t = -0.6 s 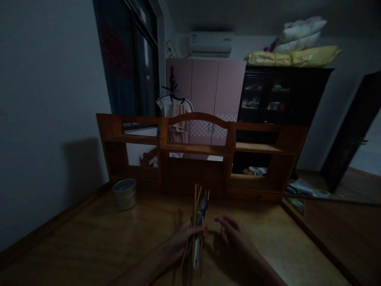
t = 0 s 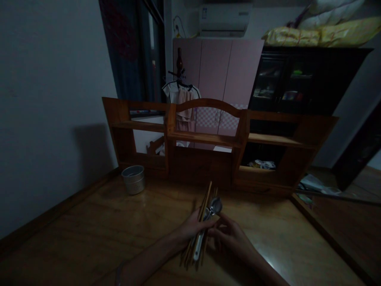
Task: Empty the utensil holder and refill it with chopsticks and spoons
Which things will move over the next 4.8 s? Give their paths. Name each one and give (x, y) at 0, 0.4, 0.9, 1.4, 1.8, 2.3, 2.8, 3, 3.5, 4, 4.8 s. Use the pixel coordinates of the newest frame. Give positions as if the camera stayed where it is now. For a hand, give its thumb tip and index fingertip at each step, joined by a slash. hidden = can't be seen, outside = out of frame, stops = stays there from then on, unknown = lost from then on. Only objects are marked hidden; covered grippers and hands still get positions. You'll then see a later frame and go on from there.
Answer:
gray utensil holder cup: (134, 180) (134, 180) (134, 180) (134, 180) (134, 180) (134, 180) (135, 179) (143, 171) (227, 186) (239, 203) (237, 207)
bunch of chopsticks and spoons: (202, 226) (195, 213) (196, 216) (196, 217) (189, 224) stops
left hand: (214, 222)/(212, 213) (196, 216)/(200, 204) (200, 219)/(196, 203) (205, 220)/(193, 194) (207, 222)/(193, 197) (149, 166)/(114, 164) (146, 176)/(127, 172) (156, 171)/(138, 165) (238, 194)/(222, 175) (252, 218)/(236, 191) (195, 187)/(194, 186)
right hand: (213, 228)/(211, 216) (228, 212)/(223, 209) (231, 210)/(226, 210) (231, 210)/(226, 210) (231, 210)/(227, 209) (244, 204)/(240, 204) (242, 208)/(239, 211) (242, 207)/(240, 210) (239, 210)/(246, 190) (236, 219)/(243, 196) (234, 221)/(243, 193)

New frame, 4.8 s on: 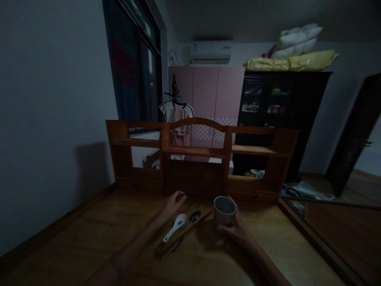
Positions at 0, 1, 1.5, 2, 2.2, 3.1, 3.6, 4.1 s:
brown wooden chopstick: hidden hidden hidden (185, 214) (182, 198) (195, 212) (201, 200) (206, 192)
light wooden chopstick: hidden hidden hidden (184, 212) (181, 197) (194, 213) (178, 203) (171, 215)
left hand: (187, 196)/(187, 195) (192, 230)/(187, 226) (185, 223)/(183, 224) (187, 212)/(185, 217) (182, 198)/(185, 203) (198, 219)/(201, 218) (183, 202)/(183, 199) (174, 215)/(175, 214)
right hand: (221, 225)/(230, 199) (251, 205)/(241, 211) (251, 206)/(241, 211) (251, 206)/(241, 211) (254, 201)/(245, 207) (192, 193)/(193, 196) (201, 180)/(206, 183) (211, 169)/(219, 172)

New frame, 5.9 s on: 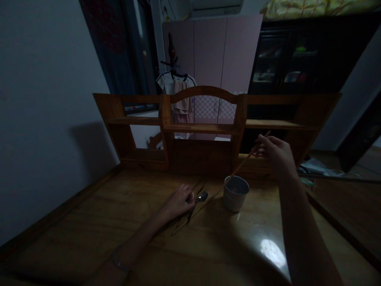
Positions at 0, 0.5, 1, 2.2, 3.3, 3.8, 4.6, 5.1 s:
brown wooden chopstick: (244, 161) (244, 164) (244, 164) (245, 165) (218, 192) (223, 189) (221, 188) (212, 189)
left hand: (193, 200)/(192, 200) (191, 193)/(188, 197) (190, 190)/(187, 193) (205, 203)/(203, 203) (207, 185)/(205, 182) (198, 178)/(196, 179) (200, 180)/(199, 177) (210, 190)/(209, 186)
right hand: (258, 136)/(259, 142) (258, 137)/(260, 141) (258, 137)/(260, 141) (258, 135)/(257, 140) (220, 173)/(221, 177) (226, 171)/(224, 172) (223, 171)/(220, 171) (212, 175)/(211, 175)

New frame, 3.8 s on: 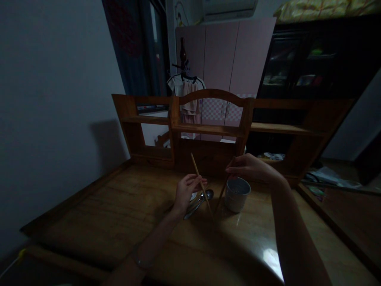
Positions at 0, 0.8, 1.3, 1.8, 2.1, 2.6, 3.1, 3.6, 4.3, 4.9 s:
brown wooden chopstick: (224, 188) (223, 186) (214, 186) (213, 186) (212, 187) (213, 187) hidden hidden (243, 166) (244, 166)
light wooden chopstick: (202, 185) (202, 181) (210, 187) (210, 188) (210, 188) (209, 189) hidden hidden hidden hidden
left hand: (201, 176)/(200, 177) (203, 177)/(202, 175) (212, 188)/(212, 184) (214, 191)/(214, 185) (214, 190)/(214, 185) (210, 193)/(211, 188) (206, 192)/(211, 186) (205, 191)/(211, 186) (191, 200)/(196, 197) (204, 185)/(205, 186)
right hand: (228, 170)/(227, 172) (225, 170)/(222, 170) (214, 173)/(213, 173) (213, 176)/(212, 177) (211, 177)/(213, 179) (215, 190)/(210, 188) (215, 193)/(205, 190) (214, 193)/(206, 190) (251, 155)/(246, 153) (251, 154)/(246, 153)

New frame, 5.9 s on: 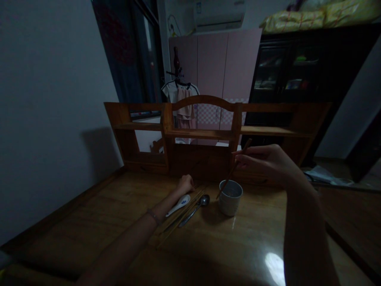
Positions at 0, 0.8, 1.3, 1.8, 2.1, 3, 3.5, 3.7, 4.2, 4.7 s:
brown wooden chopstick: (233, 169) (231, 170) (205, 184) (200, 189) (198, 190) (202, 187) (207, 173) (233, 149) (221, 176) (222, 176)
brown wooden chopstick: hidden (179, 168) (200, 189) (200, 191) (199, 191) (200, 187) (205, 173) (231, 147) (220, 176) (221, 176)
left hand: (194, 190)/(193, 187) (187, 159)/(187, 157) (205, 182)/(203, 180) (205, 191)/(204, 187) (207, 193)/(206, 189) (209, 195)/(207, 194) (210, 195)/(207, 186) (208, 192)/(205, 185) (203, 191)/(206, 194) (207, 195)/(209, 198)
right hand: (239, 157)/(234, 157) (233, 159)/(229, 159) (209, 173)/(209, 177) (205, 179)/(208, 182) (204, 182)/(205, 182) (205, 185)/(206, 185) (217, 167)/(218, 170) (254, 148)/(252, 150) (230, 169)/(232, 172) (228, 173)/(232, 178)

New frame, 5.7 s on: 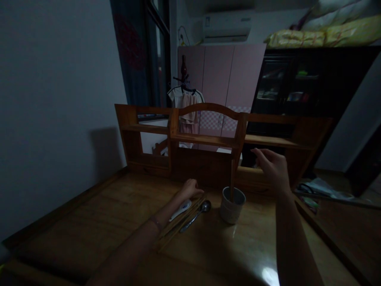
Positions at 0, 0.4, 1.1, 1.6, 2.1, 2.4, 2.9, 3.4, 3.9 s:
pair of wooden chopsticks: hidden hidden hidden (186, 213) (184, 202) (200, 193) (205, 210) (204, 209) (190, 182)
left hand: (203, 191)/(199, 188) (205, 193)/(203, 190) (205, 197)/(203, 192) (203, 195)/(202, 190) (201, 178)/(200, 179) (200, 170)/(200, 171) (210, 195)/(212, 192) (210, 202)/(212, 202) (180, 193)/(180, 194)
right hand: (257, 150)/(253, 153) (259, 148)/(252, 151) (261, 149)/(254, 154) (259, 150)/(253, 156) (256, 151)/(253, 161) (223, 166)/(220, 168) (210, 185)/(207, 183) (206, 187)/(207, 188) (210, 173)/(207, 176)

